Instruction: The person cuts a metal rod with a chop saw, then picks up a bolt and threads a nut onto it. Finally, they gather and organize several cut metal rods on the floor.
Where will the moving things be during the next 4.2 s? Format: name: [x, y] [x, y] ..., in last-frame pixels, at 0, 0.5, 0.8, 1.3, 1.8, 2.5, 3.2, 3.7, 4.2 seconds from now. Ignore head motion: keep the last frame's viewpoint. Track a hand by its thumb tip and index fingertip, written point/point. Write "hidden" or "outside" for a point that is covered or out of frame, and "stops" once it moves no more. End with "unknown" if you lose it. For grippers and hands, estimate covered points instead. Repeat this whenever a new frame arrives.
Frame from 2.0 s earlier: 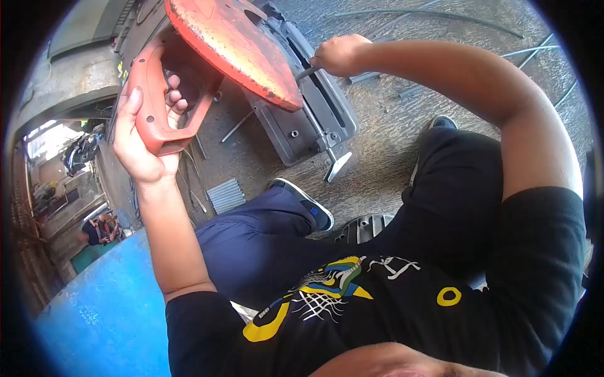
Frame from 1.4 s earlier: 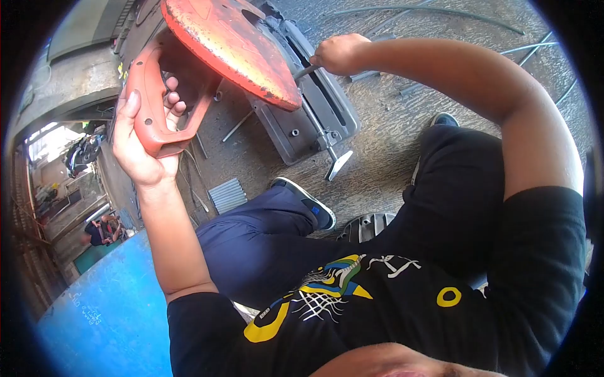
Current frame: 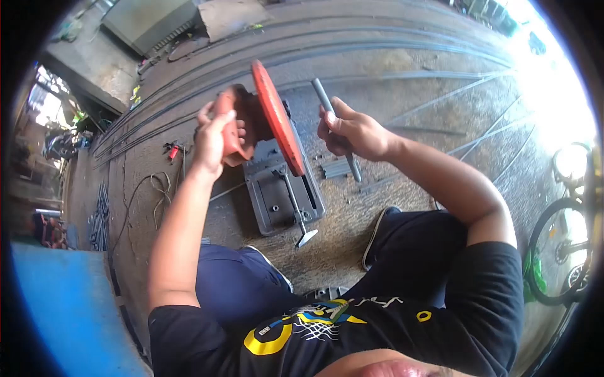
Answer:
short gray metal rod: [337, 130] [230, 247] [221, 280] [278, 168] [334, 173] [317, 185] [313, 179] [314, 172] [314, 173]
chop saw with orange guard and handle: [274, 121] [160, 167] [160, 167] [160, 167] [280, 140] [296, 130] [301, 131] [302, 130] hidden
left hand: [232, 112]/[219, 105] [195, 196]/[217, 161] [178, 254]/[205, 234] [195, 129]/[175, 110] [235, 112]/[236, 116] [229, 112]/[227, 106] [230, 112]/[236, 110] [232, 113]/[236, 109] unknown
right hand: [328, 115]/[322, 120] [232, 224]/[214, 214] [225, 248]/[200, 252] [276, 150]/[266, 153] [327, 161]/[325, 166] [312, 168]/[307, 173] [302, 171]/[307, 171] [306, 174]/[314, 169] [306, 173]/[310, 167]

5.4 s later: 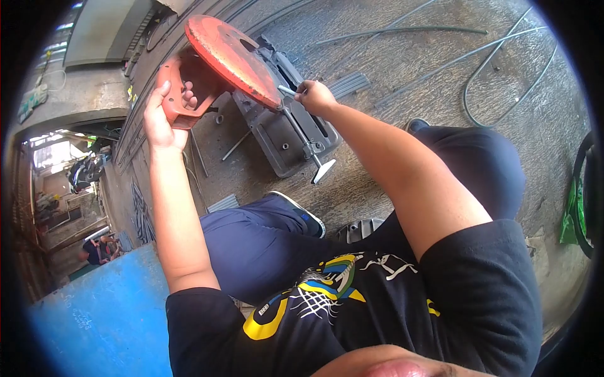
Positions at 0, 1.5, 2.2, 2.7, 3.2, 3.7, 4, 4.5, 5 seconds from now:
right hand: [294, 99]/[299, 96] [300, 89]/[298, 99] [293, 94]/[294, 101] [293, 95]/[298, 93] [293, 95]/[299, 93] [297, 96]/[299, 90] [296, 99]/[299, 91] [297, 96]/[301, 92] [298, 93]/[301, 93]

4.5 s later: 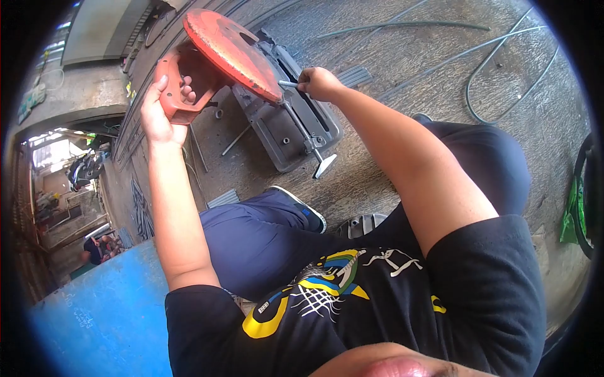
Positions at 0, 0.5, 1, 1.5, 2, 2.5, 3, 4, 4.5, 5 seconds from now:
short gray metal rod: [310, 88] [310, 88] [311, 89] [311, 89] [310, 93] [309, 94] [308, 96] [337, 99] [333, 100] [327, 94]
right hand: [298, 89]/[302, 86] [299, 87]/[302, 86] [301, 96]/[303, 86] [304, 93]/[303, 87] [302, 96]/[302, 87] [299, 97]/[301, 92] [298, 97]/[299, 89] [323, 88]/[328, 97] [322, 88]/[322, 101] [316, 91]/[320, 101]

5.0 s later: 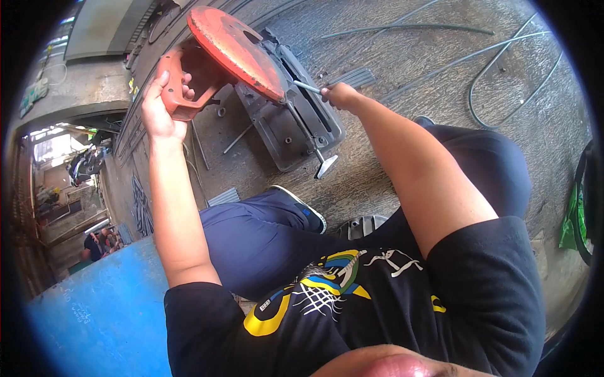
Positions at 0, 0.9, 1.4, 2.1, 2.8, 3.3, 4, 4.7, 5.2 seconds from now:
short gray metal rod: [329, 94] [322, 90] [336, 80] [320, 86] [319, 91] [340, 89] [120, 247] [119, 279] [126, 262]
chop saw with orange guard and handle: [237, 56] [236, 56] [236, 57] [236, 56] [236, 57] [228, 60] [90, 243] stops
left hand: [164, 75]/[174, 69] [163, 76]/[179, 70] [163, 76]/[178, 70] [163, 76]/[180, 71] [163, 76]/[179, 71] [168, 74]/[175, 69] [93, 257]/[96, 232] [110, 288]/[108, 273] [107, 261]/[114, 247]
right hand: [319, 91]/[323, 101] [314, 92]/[320, 90] [331, 79]/[337, 79] [310, 90]/[319, 88] [311, 92]/[315, 94] [330, 78]/[329, 90] [120, 242]/[124, 231] [118, 273]/[122, 270] [114, 256]/[125, 257]

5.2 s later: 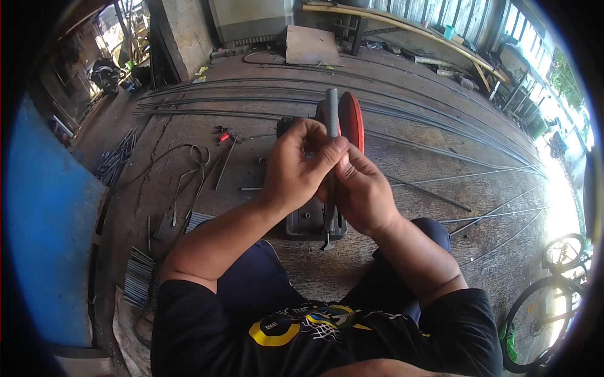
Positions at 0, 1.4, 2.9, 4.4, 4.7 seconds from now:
short gray metal rod: [331, 160] [365, 171] stops
chop saw with orange guard and handle: [350, 127] [364, 139] stops
left hand: [339, 144]/[327, 144] [339, 110]/[336, 118] [335, 108]/[334, 115] stops
right hand: [344, 149]/[327, 157] [363, 171]/[363, 174] [363, 175]/[363, 177] stops

